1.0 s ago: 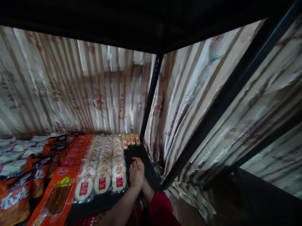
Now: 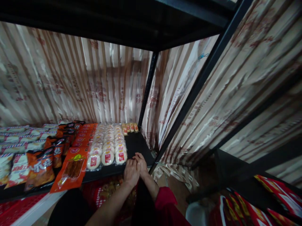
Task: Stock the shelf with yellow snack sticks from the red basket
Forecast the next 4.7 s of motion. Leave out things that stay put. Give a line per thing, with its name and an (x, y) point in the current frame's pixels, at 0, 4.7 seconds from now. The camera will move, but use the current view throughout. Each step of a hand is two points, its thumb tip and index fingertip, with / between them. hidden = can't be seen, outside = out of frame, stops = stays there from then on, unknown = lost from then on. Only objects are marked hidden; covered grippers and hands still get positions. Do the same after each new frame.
left hand: (137, 163)/(137, 162) (111, 195)/(112, 193)
right hand: (136, 162)/(132, 160) (122, 186)/(120, 183)

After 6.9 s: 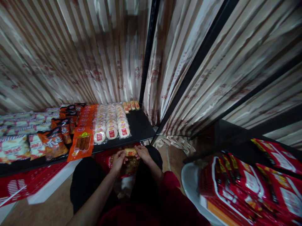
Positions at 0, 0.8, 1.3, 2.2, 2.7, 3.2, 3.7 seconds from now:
yellow snack stick packet: (130, 153) (138, 141) (139, 133) (140, 124) (138, 119) (136, 114) (134, 111)
left hand: (127, 151)/(127, 151) (136, 143)/(134, 143) (139, 136)/(137, 135) (138, 130)/(136, 128) (137, 122)/(139, 122) (136, 118)/(136, 117) (134, 114)/(134, 114)
right hand: (135, 146)/(134, 150) (142, 133)/(140, 138) (142, 128)/(141, 127) (139, 128)/(142, 125) (138, 123)/(139, 120) (137, 119)/(137, 115) (137, 116)/(136, 113)

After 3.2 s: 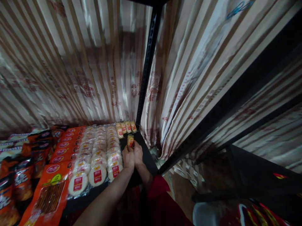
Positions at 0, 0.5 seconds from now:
yellow snack stick packet: (131, 141) (129, 135)
left hand: (130, 147)/(130, 145) (128, 141)/(129, 139)

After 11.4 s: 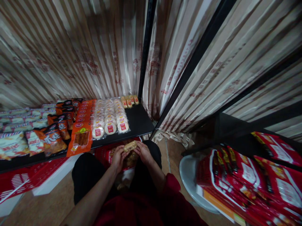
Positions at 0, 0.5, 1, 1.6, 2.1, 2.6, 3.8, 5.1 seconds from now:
yellow snack stick packet: (130, 146) (132, 147) (134, 150) (134, 149) (136, 144) (136, 134) (137, 112) (135, 101)
right hand: (136, 142)/(135, 142) (138, 142)/(137, 142) (138, 145)/(137, 142) (136, 147)/(135, 143) (136, 146)/(135, 143) (138, 139)/(136, 133) (140, 115)/(139, 112) (135, 104)/(136, 104)

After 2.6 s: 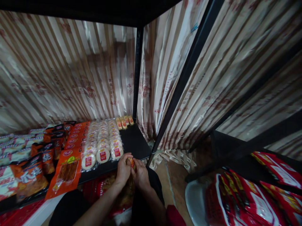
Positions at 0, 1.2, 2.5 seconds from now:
yellow snack stick packet: (130, 162) (132, 134) (129, 122)
left hand: (128, 161)/(132, 158) (131, 137)/(131, 136) (130, 128)/(129, 126)
right hand: (133, 167)/(131, 159) (134, 138)/(133, 134) (130, 125)/(130, 125)

